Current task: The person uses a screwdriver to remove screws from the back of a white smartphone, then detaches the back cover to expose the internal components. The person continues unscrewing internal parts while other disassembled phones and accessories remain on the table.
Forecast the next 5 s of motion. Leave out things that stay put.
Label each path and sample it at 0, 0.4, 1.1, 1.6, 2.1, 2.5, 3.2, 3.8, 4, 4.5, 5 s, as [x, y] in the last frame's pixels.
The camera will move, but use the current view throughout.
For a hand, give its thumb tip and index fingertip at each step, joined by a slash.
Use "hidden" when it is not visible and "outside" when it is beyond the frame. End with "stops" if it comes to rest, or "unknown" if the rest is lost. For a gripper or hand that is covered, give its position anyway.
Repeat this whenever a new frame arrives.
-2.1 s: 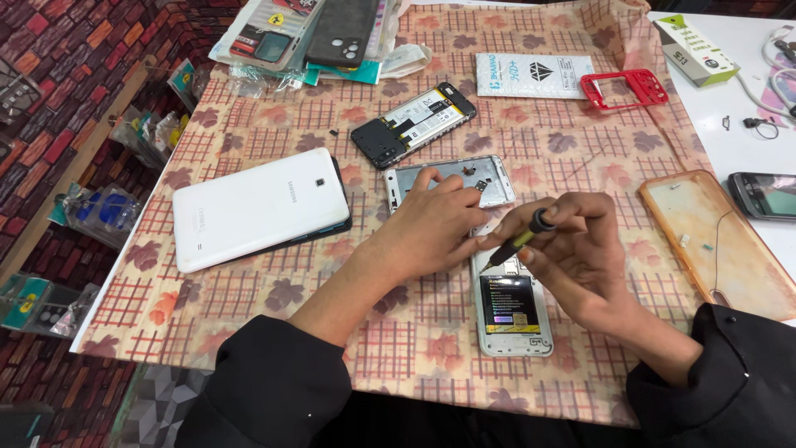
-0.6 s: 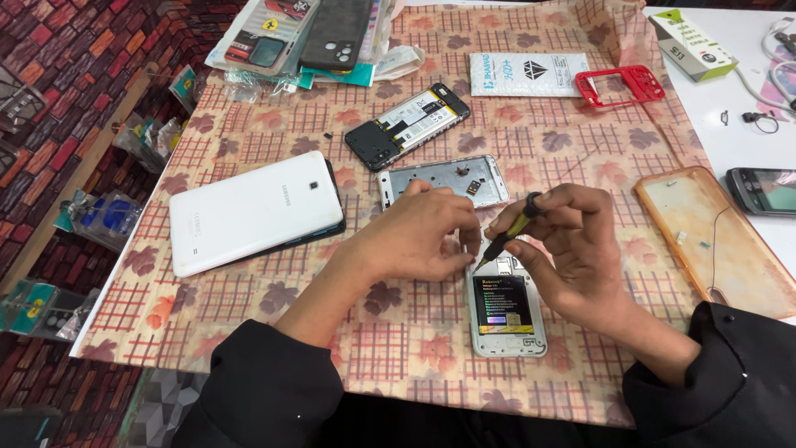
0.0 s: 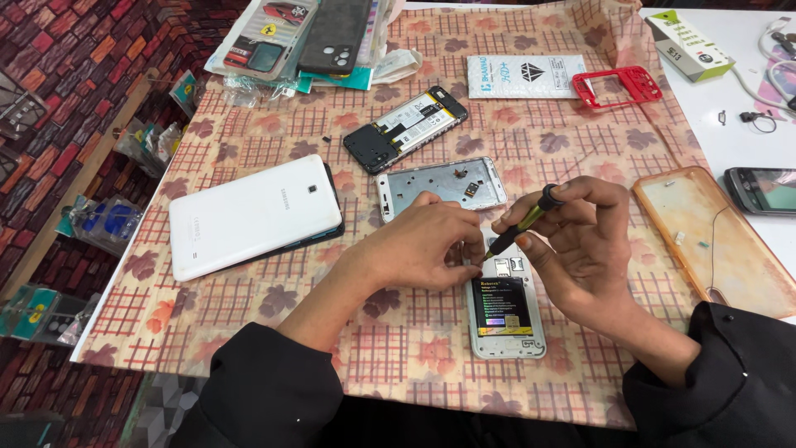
black and yellow-green screwdriver: [520, 227] [550, 196] [534, 204] [517, 200] [504, 201] [494, 193] [490, 188] [495, 189] [496, 189] [497, 190] [504, 188]
left hand: [474, 278]/[470, 264] [435, 195]/[442, 189] [460, 228]/[458, 221] [460, 236]/[462, 229] [458, 242]/[465, 234] [456, 242]/[462, 237] [457, 241]/[462, 235] [458, 241]/[462, 234] [458, 239]/[465, 232] [456, 240]/[465, 233] [474, 241]/[468, 232]
right hand: [524, 238]/[558, 197] [550, 205]/[599, 173] [529, 219]/[574, 177] [515, 214]/[554, 177] [503, 214]/[536, 175] [489, 204]/[517, 157] [485, 196]/[515, 146] [489, 197]/[522, 150] [490, 197]/[521, 151] [491, 200]/[523, 156] [499, 200]/[537, 154]

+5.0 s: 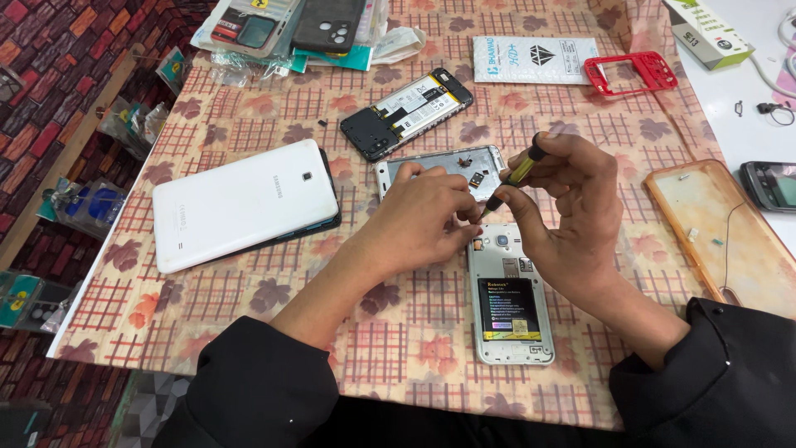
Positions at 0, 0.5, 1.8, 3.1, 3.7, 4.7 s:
black and yellow-green screwdriver: [511, 180] [535, 178] [575, 193] [560, 202] [564, 201] [571, 183]
left hand: [476, 235]/[470, 225] [437, 170]/[435, 164] [481, 239]/[472, 221] [485, 240]/[477, 223] [499, 255]/[496, 246] [460, 177]/[466, 150]
right hand: [504, 192]/[549, 143] [529, 193]/[578, 137] [574, 200]/[617, 146] [556, 212]/[608, 166] [562, 213]/[622, 168] [570, 188]/[623, 146]

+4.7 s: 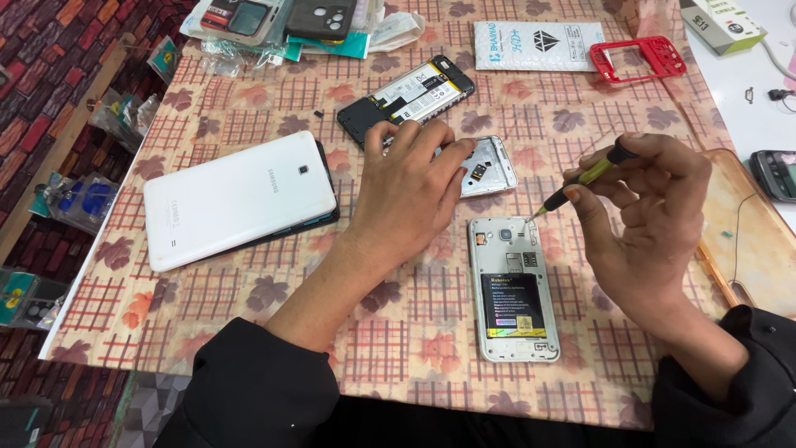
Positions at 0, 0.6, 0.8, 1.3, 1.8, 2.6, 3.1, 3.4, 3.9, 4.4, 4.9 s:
black and yellow-green screwdriver: [580, 182] [563, 178] [563, 174] [564, 179] [567, 182] [581, 178] [575, 179] [573, 179] [575, 179] [571, 192] [604, 177]
left hand: [462, 175]/[469, 147] [464, 179]/[469, 156] [463, 179]/[468, 160] [464, 187]/[468, 166] [506, 273]/[498, 232] [496, 250]/[499, 236] [494, 250]/[496, 237] [495, 249]/[497, 236] [496, 248]/[495, 236] [506, 244]/[500, 236] [448, 167]/[464, 147]
right hand: [578, 187]/[636, 143] [547, 205]/[597, 142] [550, 200]/[600, 134] [554, 203]/[602, 144] [561, 198]/[617, 150] [580, 195]/[631, 146] [572, 199]/[623, 150] [569, 200]/[620, 148] [577, 196]/[629, 152] [565, 208]/[626, 162] [591, 187]/[678, 137]

